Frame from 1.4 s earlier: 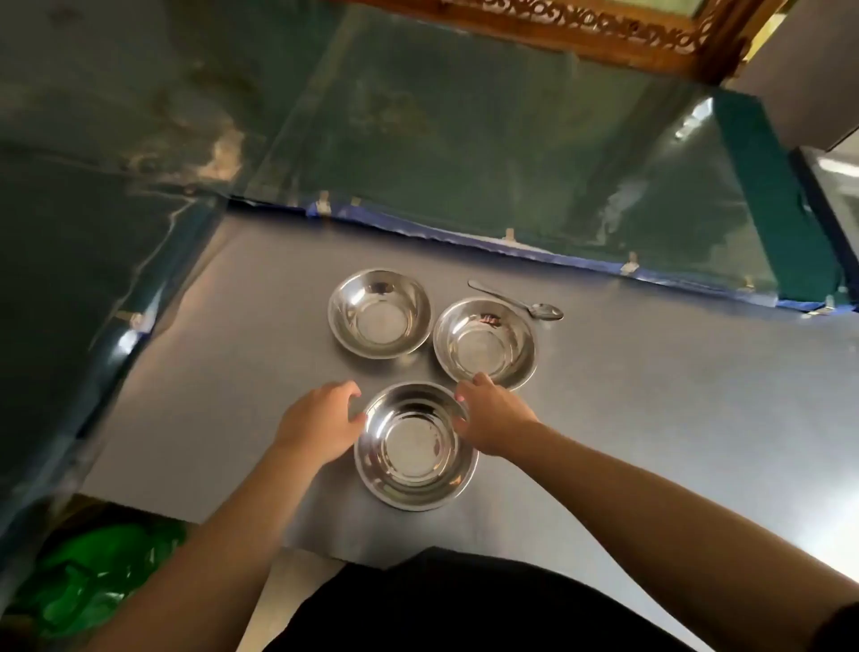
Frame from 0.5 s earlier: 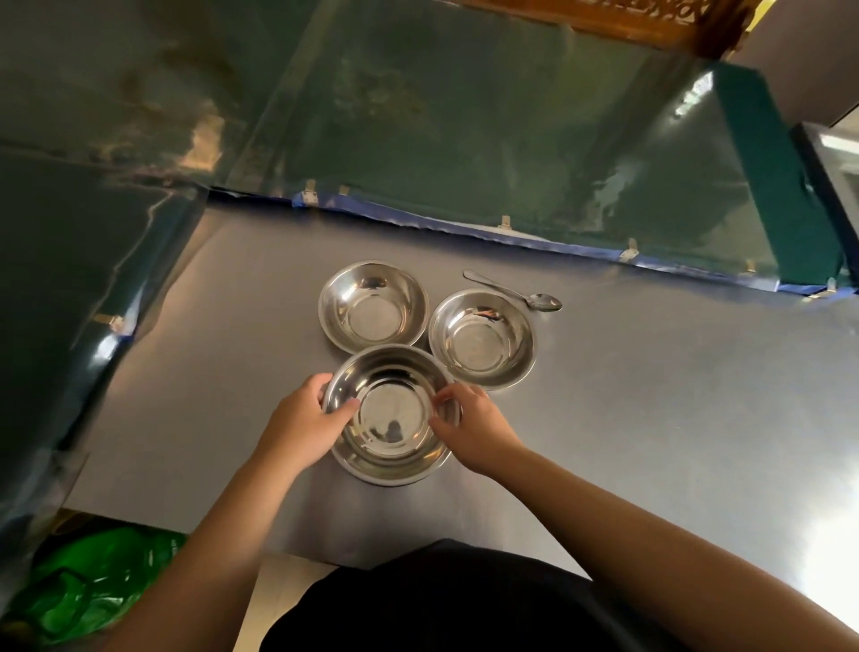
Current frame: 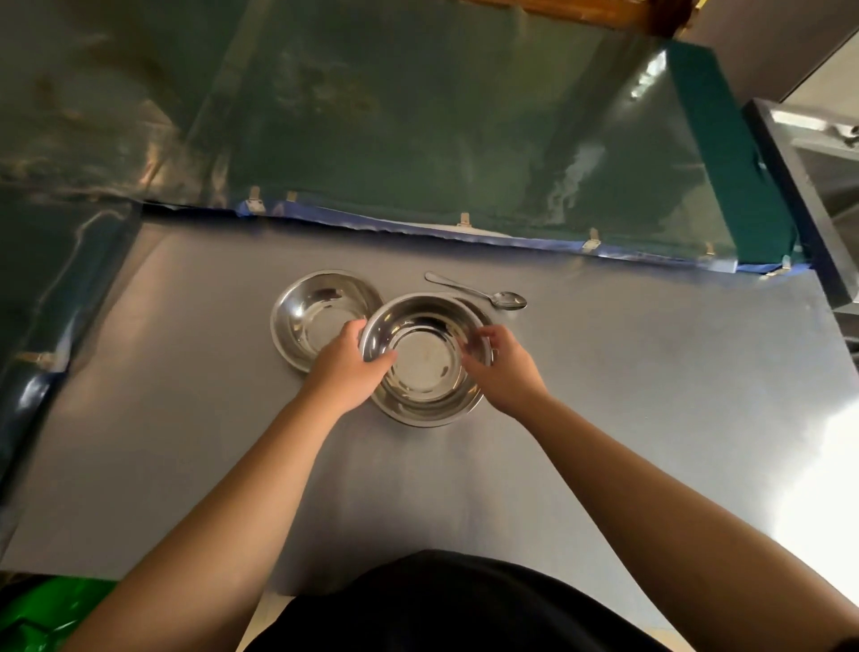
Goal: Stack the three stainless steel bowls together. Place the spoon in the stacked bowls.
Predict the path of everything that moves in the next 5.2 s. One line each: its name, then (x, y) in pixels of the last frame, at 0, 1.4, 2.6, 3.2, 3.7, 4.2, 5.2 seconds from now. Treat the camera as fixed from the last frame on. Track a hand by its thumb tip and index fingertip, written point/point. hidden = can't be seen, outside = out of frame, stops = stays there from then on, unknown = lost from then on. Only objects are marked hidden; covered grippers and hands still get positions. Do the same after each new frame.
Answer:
stainless steel bowl: (424, 359) (446, 348) (403, 398) hidden hidden hidden hidden
stainless steel bowl: (322, 317) (330, 323) (370, 336) (371, 367) (374, 370) (381, 361) (400, 361)
metal spoon: (478, 292) (478, 292) (478, 292) (478, 292) (478, 292) (473, 288) (442, 318)
left hand: (395, 348)/(369, 321) (289, 320)/(248, 301) (315, 345)/(318, 322) (319, 376)/(329, 362) (338, 380)/(322, 360) (343, 372)/(341, 351) (358, 389)/(347, 358)
right hand: (461, 352)/(476, 333) (485, 367)/(498, 341) (433, 394)/(446, 362) (421, 405)/(430, 364) (447, 363)/(444, 342) (468, 300)/(454, 286) (435, 319)/(439, 300)

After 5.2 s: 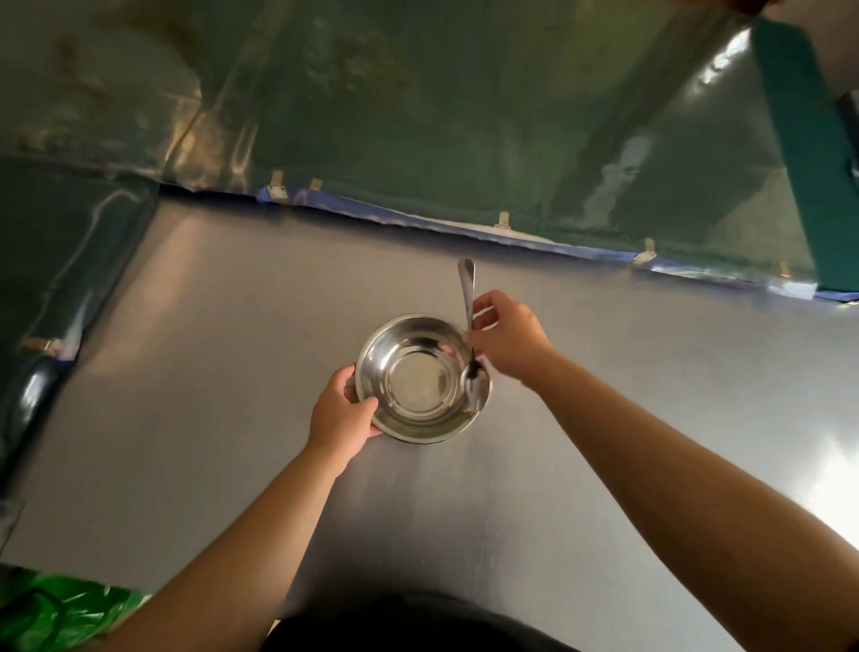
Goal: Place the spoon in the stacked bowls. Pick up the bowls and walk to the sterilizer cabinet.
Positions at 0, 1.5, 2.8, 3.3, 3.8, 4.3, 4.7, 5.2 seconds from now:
stainless steel bowl: (421, 378) (414, 433) outside outside hidden hidden hidden hidden
metal spoon: (471, 336) (423, 416) outside outside hidden hidden hidden hidden
left hand: (373, 403)/(365, 368) (378, 416)/(358, 377) outside/(805, 583) outside unknown
right hand: (464, 336)/(470, 316) (462, 432)/(486, 401) outside outside unknown

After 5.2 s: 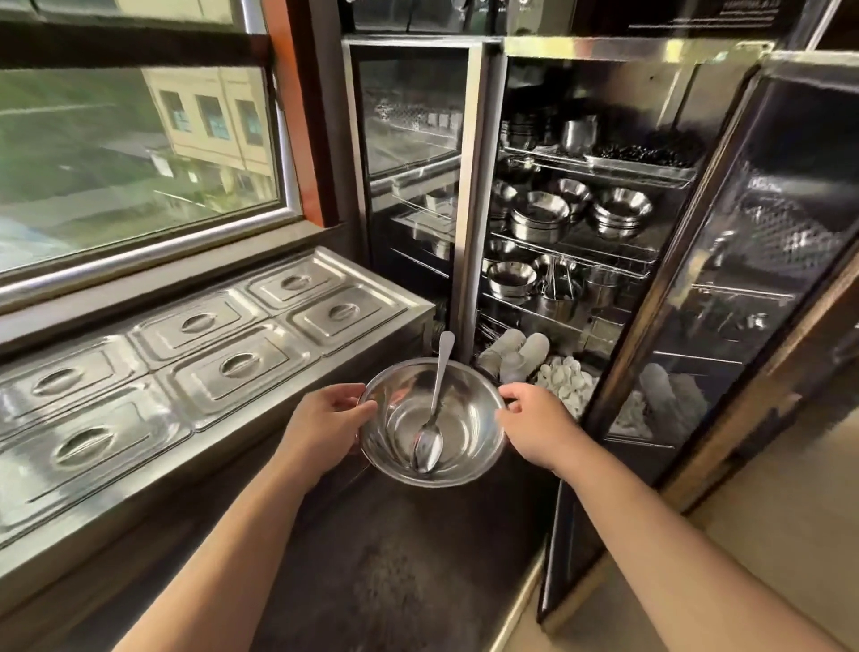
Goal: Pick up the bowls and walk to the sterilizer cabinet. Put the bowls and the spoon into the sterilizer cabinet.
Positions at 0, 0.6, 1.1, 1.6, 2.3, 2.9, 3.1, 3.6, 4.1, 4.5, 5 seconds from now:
stainless steel bowl: (434, 422) (483, 294) (551, 263) (603, 247) (613, 253) stops
metal spoon: (435, 405) (485, 276) (554, 247) (607, 235) (619, 241) (622, 245) (622, 246) (634, 247) (580, 242) (575, 282) hidden
left hand: (376, 405)/(374, 391) (449, 263)/(450, 260) (525, 232)/(526, 232) (586, 219)/(582, 224) (607, 229)/(600, 233) (589, 244)/(588, 238) (578, 253)/(578, 244) (552, 267)/(554, 255) (539, 259)/(558, 251) (546, 266)/(555, 252) (548, 266)/(555, 252)
right hand: (500, 410)/(492, 390) (523, 290)/(519, 292) (588, 258)/(594, 256) (636, 244)/(635, 246) (631, 254)/(648, 255) (627, 246)/(631, 233) (623, 249)/(621, 240) (627, 252)/(626, 249) (586, 242)/(582, 245) (590, 289)/(583, 292) (575, 294)/(569, 296)

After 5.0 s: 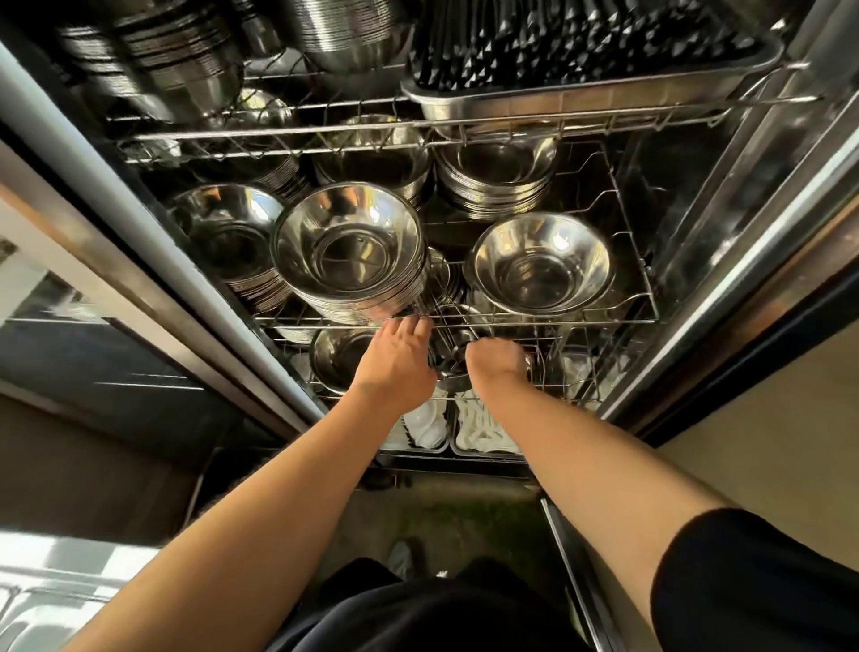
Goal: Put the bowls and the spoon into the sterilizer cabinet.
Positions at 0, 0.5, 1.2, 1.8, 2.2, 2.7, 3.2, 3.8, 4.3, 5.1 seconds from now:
stainless steel bowl: (541, 265) (541, 265) (541, 265) (537, 265) (532, 264) (504, 270) (494, 271) stops
left hand: (433, 363)/(426, 316) (435, 365)/(426, 313) (443, 365)/(428, 314) (519, 306)/(491, 241) (513, 310)/(484, 259) (485, 315)/(456, 268) (489, 320)/(456, 273) (492, 324)/(462, 286) (472, 372)/(445, 323) unknown
right hand: (496, 365)/(483, 365) (454, 376)/(453, 377) (498, 364)/(499, 366) (540, 309)/(593, 246) (535, 320)/(598, 245) (510, 322)/(564, 248) (526, 255)/(545, 224) (520, 248)/(529, 219) (553, 281)/(559, 257) unknown

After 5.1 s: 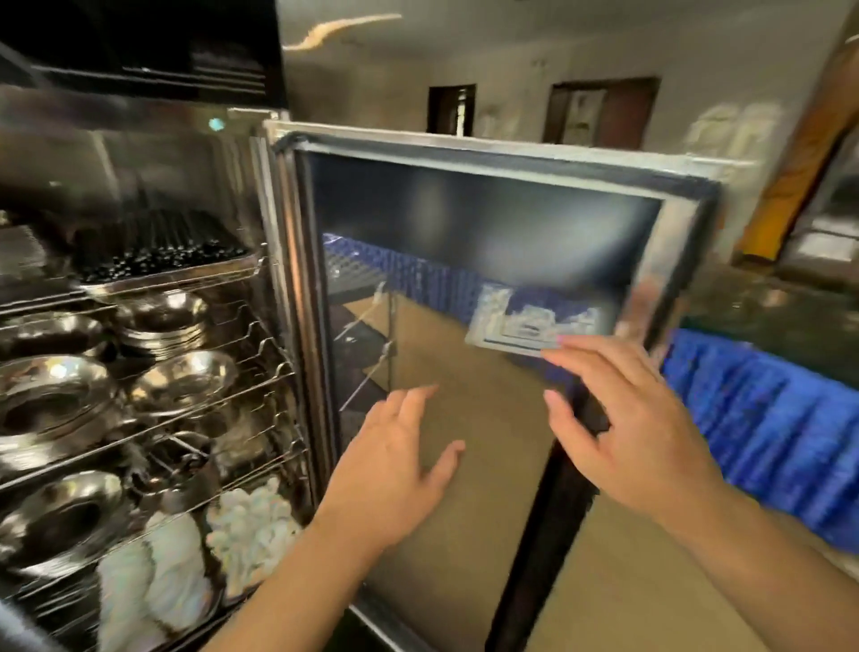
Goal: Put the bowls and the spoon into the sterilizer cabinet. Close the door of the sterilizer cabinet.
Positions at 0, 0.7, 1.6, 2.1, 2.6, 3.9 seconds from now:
glass sterilizer cabinet door: (463, 390) (538, 423) (477, 589) (167, 541) (49, 438) (70, 347)
left hand: (462, 443)/(437, 383) (654, 378)/(603, 312) (509, 540)/(392, 516) outside outside outside
right hand: (554, 389)/(553, 351) (652, 346)/(680, 262) (478, 527)/(460, 417) outside outside outside

